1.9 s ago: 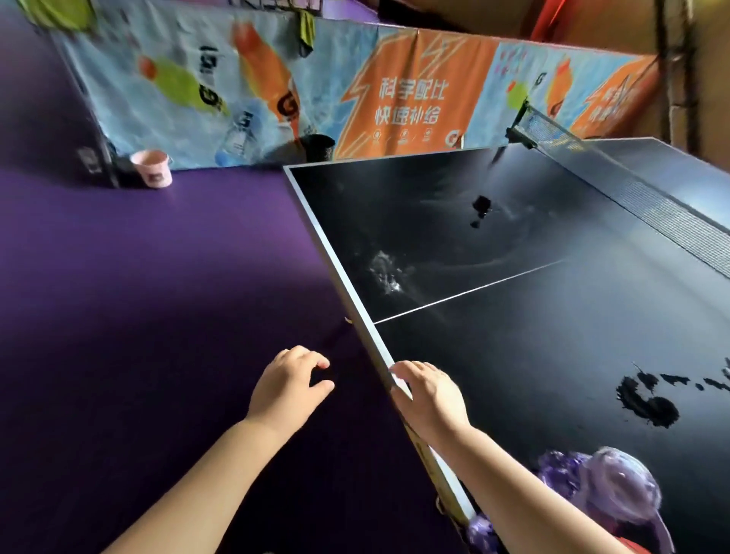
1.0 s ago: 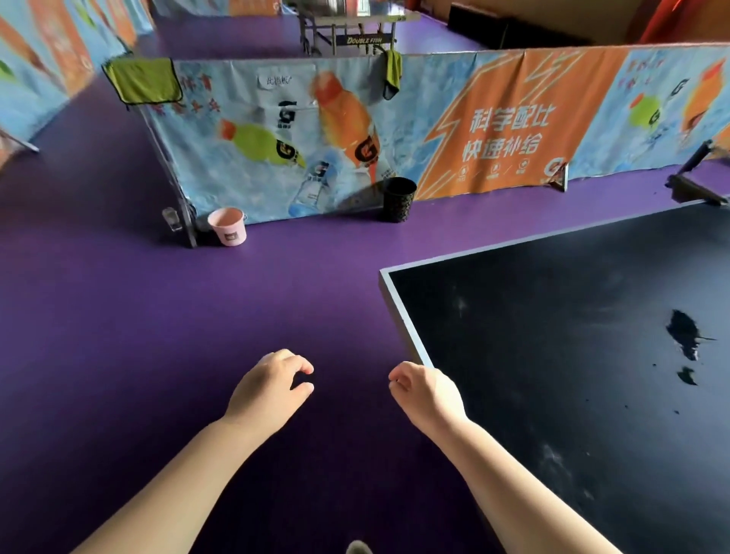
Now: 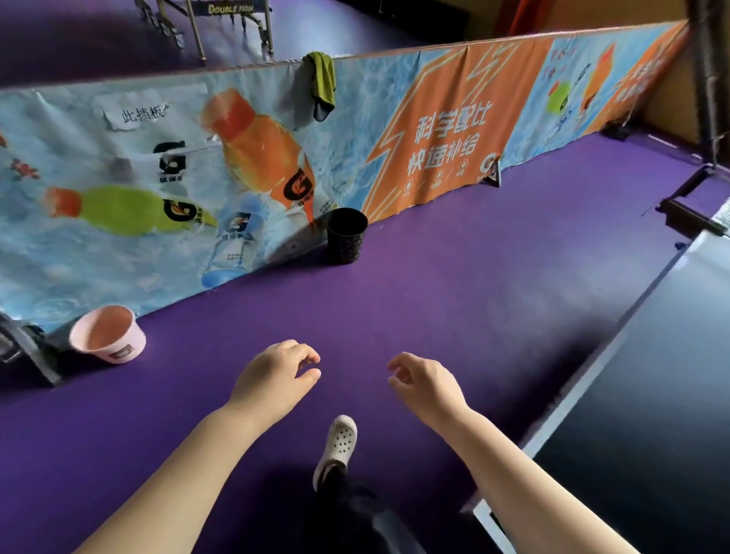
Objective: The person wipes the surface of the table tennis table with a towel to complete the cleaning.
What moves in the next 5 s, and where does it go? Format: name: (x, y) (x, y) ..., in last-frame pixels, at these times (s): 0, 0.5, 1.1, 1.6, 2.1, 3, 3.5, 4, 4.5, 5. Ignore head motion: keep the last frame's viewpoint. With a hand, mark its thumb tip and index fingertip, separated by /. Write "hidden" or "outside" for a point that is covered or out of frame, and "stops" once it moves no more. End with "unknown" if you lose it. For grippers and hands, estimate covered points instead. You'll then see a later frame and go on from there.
yellow-green and gray towel: (322, 83) (322, 83) (322, 83) (320, 73) (353, 82) (428, 198) (509, 285) (590, 362) (643, 439) (673, 503)
left hand: (317, 364)/(316, 354) (316, 173)/(317, 169) (316, 96)/(317, 91) (317, 80)/(318, 79) (371, 53)/(375, 52) (461, 145)/(463, 150) (539, 241)/(533, 233) (681, 339)/(684, 347) outside outside
right hand: (392, 377)/(387, 369) (371, 194)/(368, 193) (359, 112)/(359, 114) (359, 102)/(360, 111) (375, 90)/(397, 83) (470, 203)/(463, 202) (513, 320)/(516, 321) (643, 449)/(640, 448) outside outside

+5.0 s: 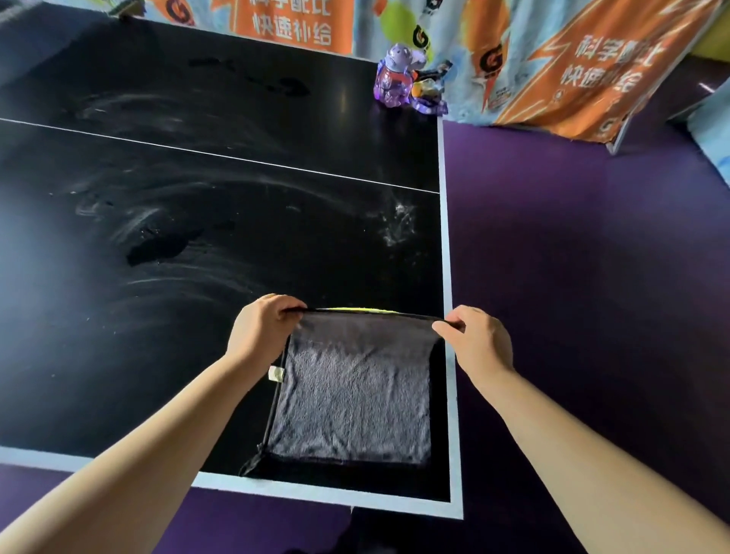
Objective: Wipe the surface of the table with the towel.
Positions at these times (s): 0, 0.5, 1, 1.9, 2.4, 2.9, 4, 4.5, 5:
yellow-green and gray towel: (356, 386) (354, 401) (354, 406) (304, 404) (405, 496) (429, 464) (426, 204) (410, 194) (399, 266)
left hand: (296, 313)/(304, 304) (278, 449)/(293, 432) (268, 458)/(286, 450) (224, 504)/(236, 478) (243, 493)/(256, 475) (297, 446)/(309, 428) (345, 278)/(337, 237) (344, 279)/(336, 237) (345, 282)/(339, 254)
right hand: (438, 321)/(446, 328) (416, 438)/(428, 441) (419, 415)/(436, 412) (284, 399)/(305, 357) (378, 477)/(413, 438) (393, 447)/(441, 421) (410, 209)/(435, 194) (394, 204)/(396, 186) (383, 289)/(379, 264)

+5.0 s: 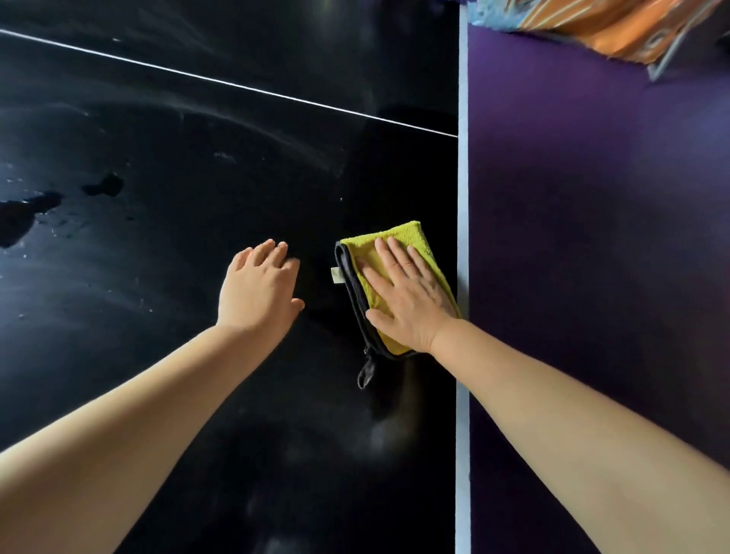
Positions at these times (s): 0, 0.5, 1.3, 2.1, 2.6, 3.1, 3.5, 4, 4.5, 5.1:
yellow-green and gray towel: (397, 289) (394, 520) (365, 386) (385, 139) (337, 163) (305, 321) (261, 517) (216, 535) (271, 304) (314, 142)
left hand: (306, 299)/(297, 250) (247, 466)/(257, 418) (217, 373)/(219, 317) (241, 243)/(233, 177) (237, 248)/(228, 183) (212, 293)/(202, 234) (90, 412)/(88, 339) (7, 446)/(21, 365) (107, 275)/(100, 217) (154, 219)/(147, 152)
right hand: (368, 307)/(363, 261) (350, 529)/(367, 455) (326, 353)/(390, 345) (344, 124)/(387, 104) (309, 169)/(311, 133) (268, 339)/(274, 283) (213, 532)/(243, 449) (151, 500)/(247, 469) (234, 275)/(297, 263) (277, 124)/(326, 110)

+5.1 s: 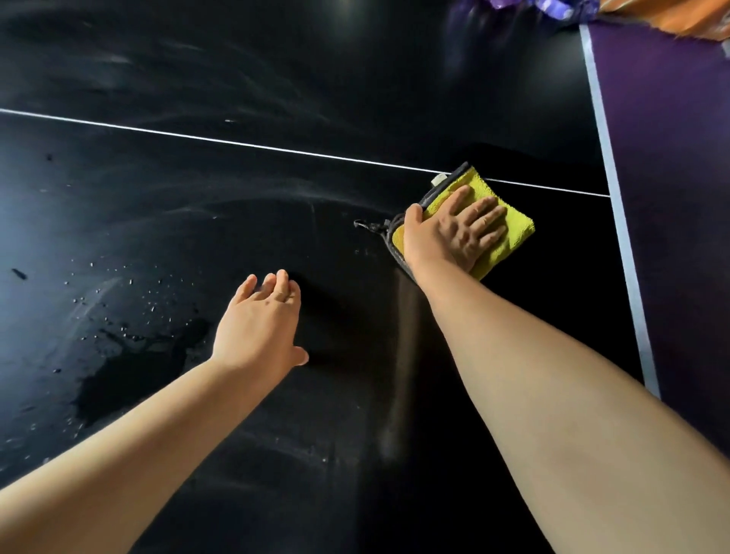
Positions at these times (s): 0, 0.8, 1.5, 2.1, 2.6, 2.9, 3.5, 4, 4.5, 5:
yellow-green and gray towel: (460, 226) (404, 300) outside outside (339, 439) (362, 302) (368, 181) (309, 296) outside outside
left hand: (311, 343)/(297, 266) (308, 343)/(294, 273) outside/(214, 535) outside (169, 459)/(154, 383) (202, 317)/(180, 255) (216, 287)/(200, 241) (164, 317)/(167, 270) (18, 552)/(30, 492) outside
right hand: (417, 208)/(472, 187) (372, 325)/(363, 267) outside outside (285, 404)/(359, 382) (315, 280)/(377, 259) (328, 175)/(347, 137) (273, 319)/(275, 262) outside/(214, 505) outside

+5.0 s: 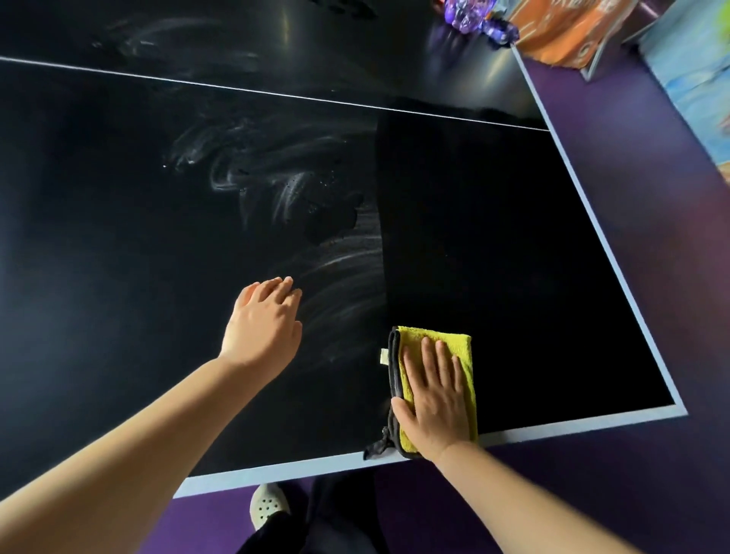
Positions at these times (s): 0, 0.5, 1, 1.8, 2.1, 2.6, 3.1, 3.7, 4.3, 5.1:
yellow-green and gray towel: (432, 391) (404, 301) (397, 185) (370, 117) (351, 154) (354, 261) (347, 384) (316, 329) (331, 176) (313, 103)
left hand: (288, 331)/(288, 297) (309, 268)/(304, 229) (302, 173)/(295, 148) (294, 161)/(290, 139) (291, 159)/(289, 145) (264, 227)/(254, 196) (206, 305)/(198, 264) (182, 292)/(172, 253) (237, 208)/(214, 150) (237, 209)/(228, 144)
right hand: (396, 398)/(410, 352) (365, 289)/(405, 268) (370, 170)/(403, 159) (350, 118)/(348, 94) (334, 163)/(324, 140) (333, 280)/(320, 242) (317, 404)/(312, 349) (276, 317)/(320, 290) (303, 162)/(338, 148) (292, 108)/(287, 82)

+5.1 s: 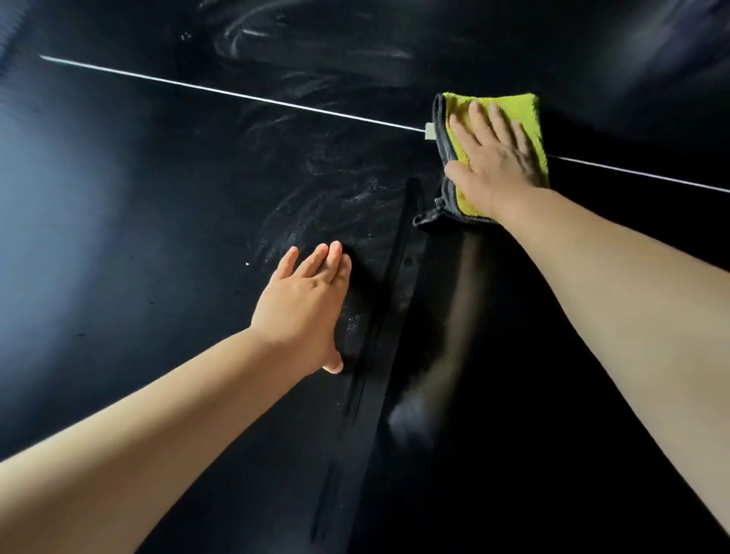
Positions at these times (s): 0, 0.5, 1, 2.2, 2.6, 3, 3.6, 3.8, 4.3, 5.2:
yellow-green and gray towel: (490, 158) (431, 298) outside (350, 450) (401, 262) (413, 156) (332, 200) (305, 273) (220, 547) (157, 541)
left hand: (343, 360)/(348, 244) (343, 362)/(322, 263) (200, 517)/(209, 436) (139, 440)/(133, 356) (212, 315)/(187, 211) (220, 310)/(196, 206) (216, 310)/(188, 206) (200, 306)/(168, 223) (11, 472)/(5, 393) outside
right hand: (453, 163)/(453, 115) (394, 323)/(382, 262) outside/(318, 501) (298, 407)/(370, 384) (357, 231)/(420, 213) (367, 137)/(418, 107) (293, 217)/(291, 159) (262, 299)/(263, 235) outside/(179, 485) (106, 491)/(182, 458)

